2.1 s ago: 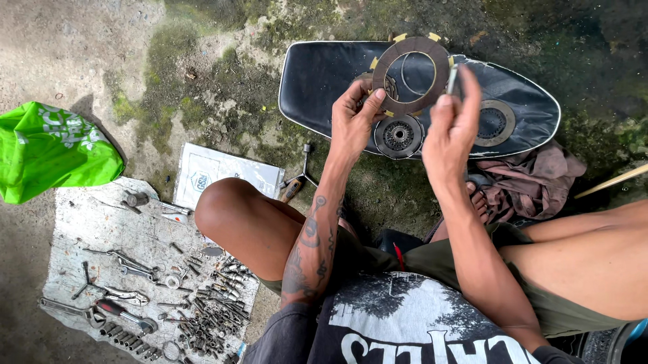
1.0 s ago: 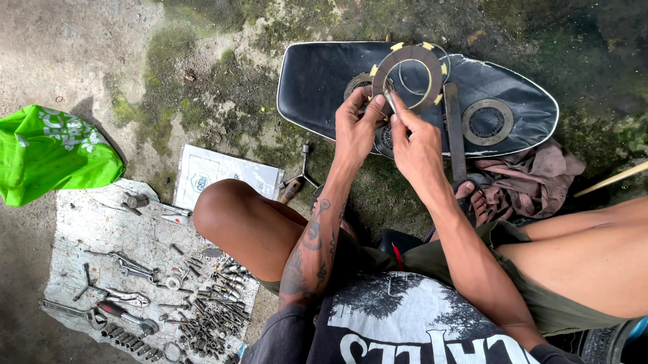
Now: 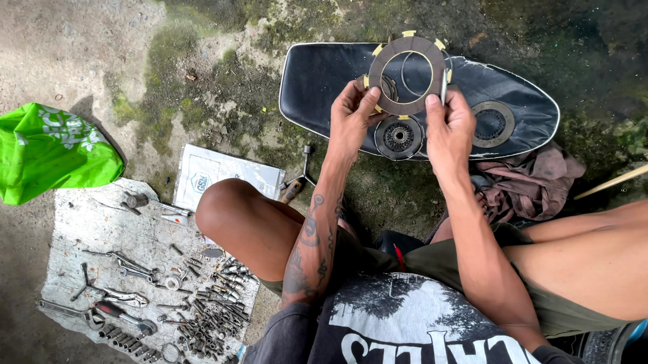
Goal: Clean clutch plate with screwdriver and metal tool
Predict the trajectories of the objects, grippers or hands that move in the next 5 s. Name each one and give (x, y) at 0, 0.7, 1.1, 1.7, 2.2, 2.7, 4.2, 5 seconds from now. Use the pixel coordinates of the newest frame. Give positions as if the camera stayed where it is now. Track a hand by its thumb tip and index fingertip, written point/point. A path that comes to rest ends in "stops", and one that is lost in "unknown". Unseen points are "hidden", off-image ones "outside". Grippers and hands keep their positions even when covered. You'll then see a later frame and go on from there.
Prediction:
thin silver screwdriver shaft: (443, 89) (390, 107) (390, 106) (436, 90) (403, 99) (393, 103) (408, 95) (396, 106)
right hand: (431, 97)/(425, 101) (401, 120)/(390, 99) (401, 122)/(389, 99) (427, 100)/(424, 101) (411, 112)/(404, 84) (402, 115)/(391, 92) (417, 110)/(411, 88) (407, 116)/(397, 94)

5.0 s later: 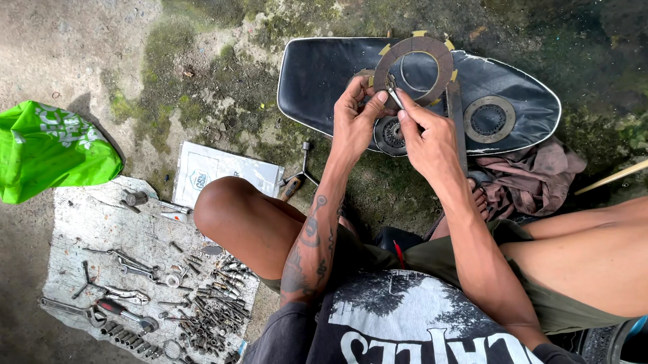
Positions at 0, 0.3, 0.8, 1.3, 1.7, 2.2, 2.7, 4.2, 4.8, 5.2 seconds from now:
thin silver screwdriver shaft: (397, 101) (397, 101) (397, 101) (417, 90) (445, 83) (396, 98) (394, 99) (445, 86) (455, 78) (393, 105)
left hand: (384, 91)/(384, 86) (387, 91)/(388, 88) (387, 92)/(385, 95) (385, 86)/(383, 86) (382, 86)/(382, 85) (383, 85)/(384, 84) (381, 87)/(384, 84) (378, 89)/(381, 80) (378, 86)/(383, 79) (371, 86)/(375, 75)
right hand: (408, 112)/(398, 90) (408, 112)/(399, 91) (404, 113)/(395, 92) (416, 105)/(417, 80) (435, 94)/(433, 91) (407, 112)/(397, 85) (400, 113)/(391, 88) (433, 93)/(449, 72) (452, 95)/(465, 67) (403, 116)/(388, 92)

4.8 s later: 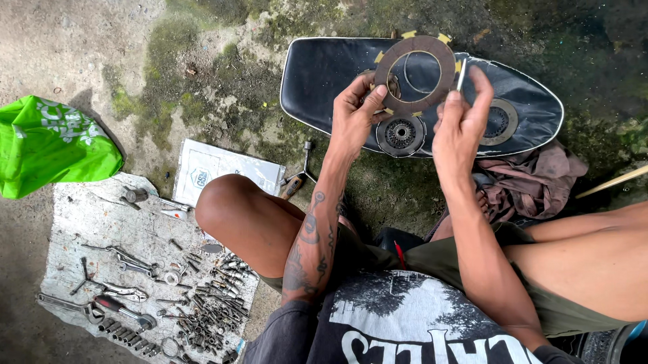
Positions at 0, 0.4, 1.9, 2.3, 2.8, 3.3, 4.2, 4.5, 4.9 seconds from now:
brown clutch friction plate with yellow tabs: (415, 74) (409, 74) (406, 79) (400, 70) (413, 70) (409, 71) (407, 76) (412, 80) (407, 75)
thin silver screwdriver shaft: (461, 79) (398, 105) (393, 107) (402, 99) (449, 88) (445, 91) (391, 104) stops
right hand: (457, 96)/(471, 68) (407, 117)/(393, 91) (403, 121)/(391, 94) (411, 113)/(403, 86) (437, 95)/(435, 101) (430, 99)/(426, 100) (402, 118)/(389, 91) stops

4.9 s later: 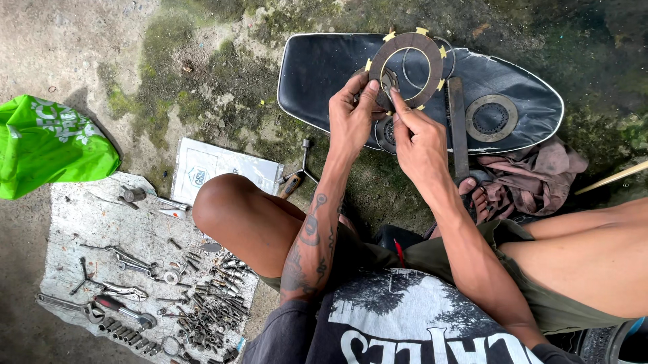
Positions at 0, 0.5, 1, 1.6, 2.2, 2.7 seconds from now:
brown clutch friction plate with yellow tabs: (406, 71) (403, 74) (405, 89) (386, 107) (405, 107) (372, 96)
thin silver screwdriver shaft: (391, 100) (389, 101) (452, 83) (444, 126) (428, 154) (432, 137)
left hand: (371, 83)/(378, 78) (373, 85)/(379, 80) (375, 87)/(382, 87) (368, 105)/(368, 101) (378, 99)/(379, 102) (332, 85)/(381, 71)
right hand: (400, 114)/(388, 87) (399, 117)/(387, 88) (445, 97)/(442, 105) (443, 139)/(442, 133) (426, 115)/(425, 115) (449, 132)/(472, 124)

